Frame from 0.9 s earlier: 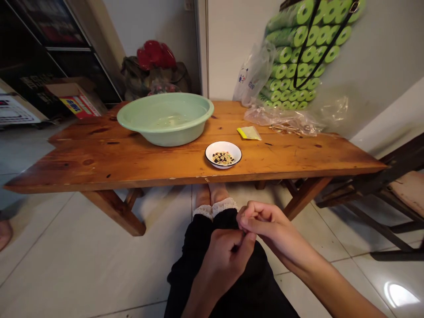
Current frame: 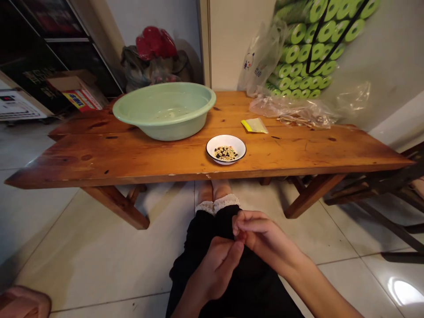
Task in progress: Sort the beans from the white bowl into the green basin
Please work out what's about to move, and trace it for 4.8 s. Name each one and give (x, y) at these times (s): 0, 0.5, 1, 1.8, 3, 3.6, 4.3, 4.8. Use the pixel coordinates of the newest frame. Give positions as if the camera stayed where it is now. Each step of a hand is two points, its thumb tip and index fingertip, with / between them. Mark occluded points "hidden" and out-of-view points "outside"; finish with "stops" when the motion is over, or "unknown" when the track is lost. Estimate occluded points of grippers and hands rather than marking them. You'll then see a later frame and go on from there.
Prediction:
handful of yellow beans: hidden hidden hidden (217, 234) (215, 240) (217, 240) (220, 241) (202, 237)
thin needle: hidden (229, 227) hidden hidden (226, 242) (228, 244) (231, 246) hidden
single yellow bean: hidden hidden hidden hidden hidden hidden (227, 246) (247, 230)
left hand: (241, 241)/(228, 270) (234, 236)/(224, 263) (242, 239)/(235, 261) (215, 204)/(210, 222) (211, 210)/(214, 204) (212, 211)/(216, 206) (216, 213)/(224, 206) (198, 213)/(198, 202)
right hand: (238, 227)/(241, 232) (241, 207)/(235, 209) (230, 224)/(232, 236) (243, 243)/(240, 246) (233, 245)/(234, 249) (232, 245)/(230, 248) (236, 248)/(231, 250) (249, 228)/(242, 231)

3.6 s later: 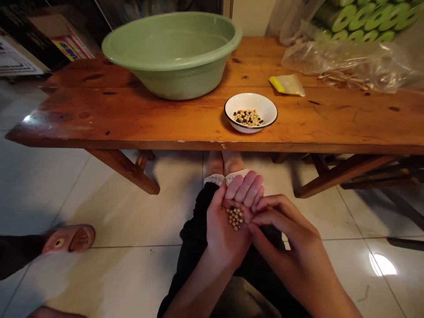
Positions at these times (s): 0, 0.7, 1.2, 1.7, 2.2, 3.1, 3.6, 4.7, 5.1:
handful of yellow beans: (235, 218) (238, 219) (216, 211) (210, 215) (213, 208) (235, 224) (233, 224) (227, 223) (208, 228)
single yellow bean: hidden (245, 224) (279, 214) hidden hidden hidden hidden hidden hidden
single yellow bean: hidden hidden hidden hidden hidden hidden (242, 222) (276, 220) hidden
left hand: (229, 186)/(238, 181) (232, 188)/(245, 182) (211, 186)/(213, 175) (209, 191)/(208, 180) (208, 183)/(213, 170) (228, 186)/(244, 170) (225, 189)/(242, 169) (222, 192)/(234, 175) (204, 202)/(209, 182)
right hand: (255, 226)/(252, 229) (257, 228)/(250, 230) (283, 212)/(270, 213) (259, 95)/(262, 98) (275, 112)/(271, 117) (258, 227)/(246, 219) (258, 229)/(245, 221) (280, 227)/(268, 221) (280, 93)/(282, 92)

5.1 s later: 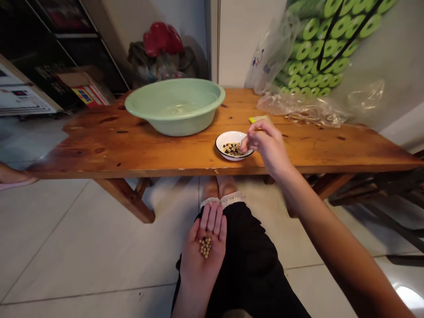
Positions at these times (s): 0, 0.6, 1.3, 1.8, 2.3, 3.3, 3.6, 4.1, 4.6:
handful of yellow beans: (205, 246) (202, 258) (198, 267) (228, 271) (229, 265) (226, 260) stops
left hand: (201, 222)/(205, 203) (198, 235)/(202, 216) (197, 241)/(205, 229) (224, 254)/(234, 241) (226, 254)/(232, 241) (221, 251)/(229, 241) (221, 250)/(229, 241) (227, 247)/(233, 238) (227, 246)/(235, 239)
right hand: (250, 137)/(251, 136) (234, 139)/(231, 141) (320, 255)/(316, 252) unknown

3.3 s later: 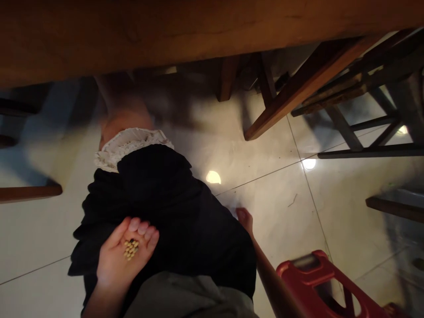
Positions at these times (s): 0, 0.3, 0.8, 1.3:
left hand: (132, 230)/(128, 227) (133, 228)/(128, 227) (139, 224)/(132, 224) (138, 224)/(133, 226)
right hand: (236, 207)/(236, 204) (236, 194)/(238, 190) (236, 194)/(239, 190) (250, 167)/(254, 163)

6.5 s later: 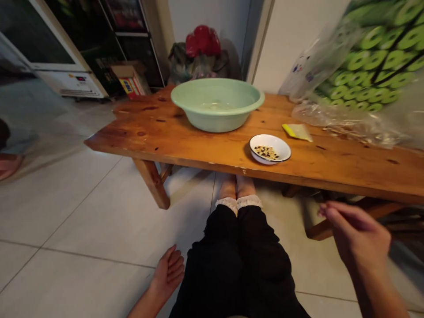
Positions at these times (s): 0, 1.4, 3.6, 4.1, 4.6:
left hand: (179, 245)/(171, 265) (239, 243)/(229, 261) unknown
right hand: (323, 194)/(328, 190) (293, 139)/(290, 144) (241, 227)/(237, 214) (237, 222)/(237, 217) (240, 217)/(240, 219)

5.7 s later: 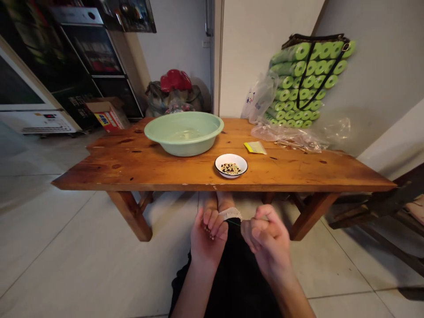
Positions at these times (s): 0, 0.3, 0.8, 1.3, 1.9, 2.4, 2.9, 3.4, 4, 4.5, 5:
handful of yellow beans: (209, 234) (213, 242) (217, 253) (215, 252) (215, 254) (217, 251) (217, 249) (216, 248) (210, 241) (210, 245) (217, 253)
thin needle: (235, 225) (238, 252) (233, 241) (230, 239) (231, 241) hidden hidden hidden hidden hidden hidden
single yellow bean: hidden (219, 223) (223, 234) (221, 233) (222, 235) (222, 234) (237, 235) hidden hidden hidden hidden
left hand: (204, 212)/(203, 227) (202, 213)/(206, 203) (207, 220)/(215, 205) (207, 221)/(213, 206) (208, 222)/(216, 207) (208, 220)/(218, 203) (209, 219)/(220, 203) (208, 220)/(215, 202) (203, 218)/(209, 201) (202, 218)/(211, 202) (209, 221)/(220, 207)
right hand: (252, 229)/(256, 224) (261, 262)/(267, 262) (251, 251)/(257, 252) (248, 247)/(254, 246) (248, 248)/(252, 245) (243, 252)/(238, 239) (242, 242)/(239, 226) (262, 206)/(260, 208) (236, 159)/(232, 163) (228, 246)/(222, 242) (234, 244)/(229, 240)

